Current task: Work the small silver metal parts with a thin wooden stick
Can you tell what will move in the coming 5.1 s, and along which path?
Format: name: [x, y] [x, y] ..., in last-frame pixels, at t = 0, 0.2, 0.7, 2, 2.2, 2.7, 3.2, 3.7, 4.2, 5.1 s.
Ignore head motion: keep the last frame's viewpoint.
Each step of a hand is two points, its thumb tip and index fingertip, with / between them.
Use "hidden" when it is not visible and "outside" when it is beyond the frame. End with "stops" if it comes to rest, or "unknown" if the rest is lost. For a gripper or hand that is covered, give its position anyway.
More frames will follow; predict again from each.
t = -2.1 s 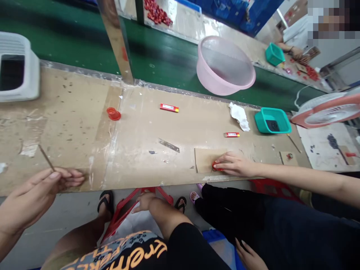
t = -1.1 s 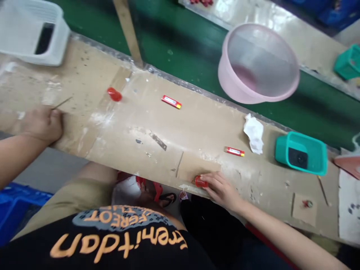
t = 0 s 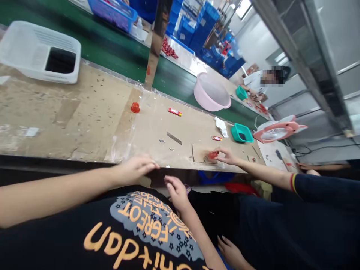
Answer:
thin wooden stick: [163, 167] [171, 169] [145, 153] [157, 181] [161, 182] [167, 184] [167, 195] [172, 198] [185, 203] [185, 209]
flat metal blade: [174, 138] [174, 138] [173, 137] [167, 171] [169, 175] [174, 176] [176, 185] [177, 188] [181, 192] [189, 198]
left hand: [152, 166]/[153, 169] [168, 178]/[165, 187] [143, 160]/[151, 157] [160, 184]/[165, 176] [165, 185]/[167, 176] [170, 189]/[171, 179] [170, 199]/[171, 188] [177, 198]/[174, 200] [188, 212]/[185, 207] [189, 212]/[184, 211]
right hand: [190, 168]/[186, 164] [164, 183]/[165, 170] [175, 142]/[175, 139] [166, 179]/[167, 166] [169, 182]/[169, 170] [175, 183]/[174, 172] [176, 192]/[177, 178] [179, 197]/[182, 182] [231, 210]/[236, 192] [193, 209]/[194, 195]

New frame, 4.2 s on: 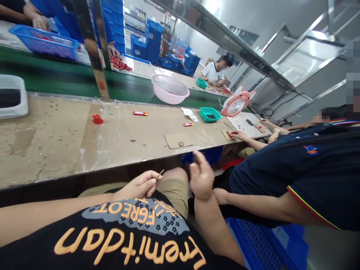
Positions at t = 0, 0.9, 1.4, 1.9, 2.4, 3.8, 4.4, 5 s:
thin wooden stick: [157, 176] [159, 180] [160, 183] [163, 184] [159, 182] stops
flat metal blade: [157, 171] [164, 174] [165, 178] [165, 177] [165, 176] [169, 173] [165, 175] [163, 175]
left hand: [159, 181]/[162, 181] [160, 180]/[161, 184] [161, 183]/[158, 187] [160, 185]/[159, 189] [162, 181]/[158, 187] [161, 181]/[159, 185] [163, 182]/[160, 185] [162, 182]/[156, 185]
right hand: [192, 164]/[194, 151] [166, 179]/[164, 168] [163, 185]/[163, 169] [184, 167]/[182, 159] [162, 183]/[161, 172] [170, 178]/[169, 167] [164, 180]/[162, 172] [161, 181]/[161, 167]

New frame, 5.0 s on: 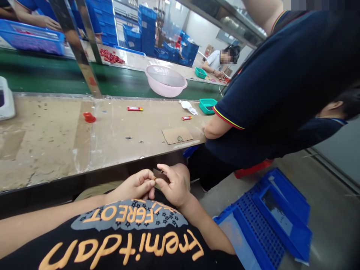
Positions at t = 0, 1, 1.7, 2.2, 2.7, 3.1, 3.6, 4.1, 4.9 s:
thin wooden stick: [154, 178] [154, 181] [154, 178] [153, 180] [155, 179] [154, 182] [153, 179] [152, 180] [142, 174]
flat metal blade: [159, 173] [159, 176] [163, 173] [158, 174] [168, 170] [159, 175] [161, 172] [159, 171] [158, 155]
left hand: [157, 181]/[153, 185] [158, 183]/[153, 185] [154, 180]/[154, 183] [156, 181]/[152, 184] [155, 183]/[152, 185] [155, 183]/[151, 184] [155, 182]/[151, 182] [153, 185]/[149, 184] [141, 178]/[140, 180]
right hand: [157, 180]/[156, 166] [159, 182]/[157, 168] [165, 178]/[164, 164] [159, 180]/[156, 169] [169, 176]/[168, 162] [159, 181]/[156, 169] [162, 178]/[161, 164] [160, 178]/[157, 166] [156, 160]/[155, 146]

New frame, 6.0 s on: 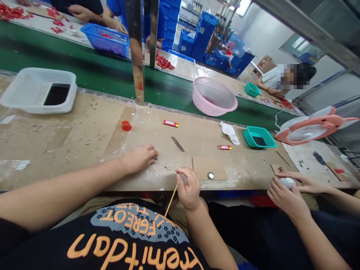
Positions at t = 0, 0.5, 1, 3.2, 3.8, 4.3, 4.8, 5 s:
thin wooden stick: [173, 195] [191, 205] [170, 216] [240, 196] [203, 199] [199, 198] [198, 198] [213, 199]
small dark gray metal part: hidden hidden [160, 184] [176, 181] [174, 180] stops
left hand: [155, 160]/[157, 157] [158, 159]/[155, 162] [162, 185]/[162, 184] [175, 183]/[179, 181] stops
right hand: [180, 177]/[177, 171] [186, 185]/[183, 180] [162, 188]/[161, 187] [223, 186]/[217, 186] [185, 189]/[181, 190] [182, 188]/[178, 190] [181, 187]/[177, 189] [194, 187]/[189, 188]

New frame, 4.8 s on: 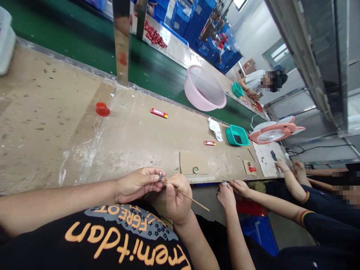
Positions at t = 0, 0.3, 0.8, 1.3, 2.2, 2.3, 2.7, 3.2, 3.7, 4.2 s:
thin wooden stick: [187, 196] [200, 196] [215, 182] [216, 185] [188, 193] [188, 194] [188, 193] [188, 196] [186, 196] [184, 200]
right hand: [169, 185]/[165, 187] [182, 184]/[178, 186] [220, 176]/[215, 180] [205, 175]/[200, 177] [171, 186]/[167, 187] [170, 186]/[166, 187] [170, 185]/[166, 187] [170, 187]/[165, 188] [168, 187]/[164, 187] [167, 189]/[163, 189]

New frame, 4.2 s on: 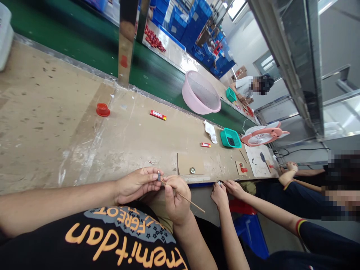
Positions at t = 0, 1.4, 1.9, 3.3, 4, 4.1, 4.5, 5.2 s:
thin wooden stick: [184, 197] [183, 204] [153, 176] [155, 182] stops
small dark gray metal part: [159, 176] [148, 166] [135, 162] [134, 164] [134, 165] [134, 165] [134, 167] [136, 170]
tiny silver metal part: [151, 161] hidden [152, 161] [138, 166] [138, 167] [137, 167] [137, 168] [138, 171]
left hand: [159, 176]/[163, 174] [149, 168]/[152, 164] [135, 164]/[138, 160] [135, 167]/[137, 163] [135, 168]/[138, 163] [135, 168]/[137, 164] [136, 169]/[139, 165] [137, 172]/[141, 166]
right hand: [168, 187]/[163, 188] [173, 182]/[166, 178] [155, 162]/[154, 162] [139, 167]/[143, 169] [139, 168]/[142, 169] [139, 168]/[142, 169] [139, 169]/[142, 171] [138, 172]/[143, 172]

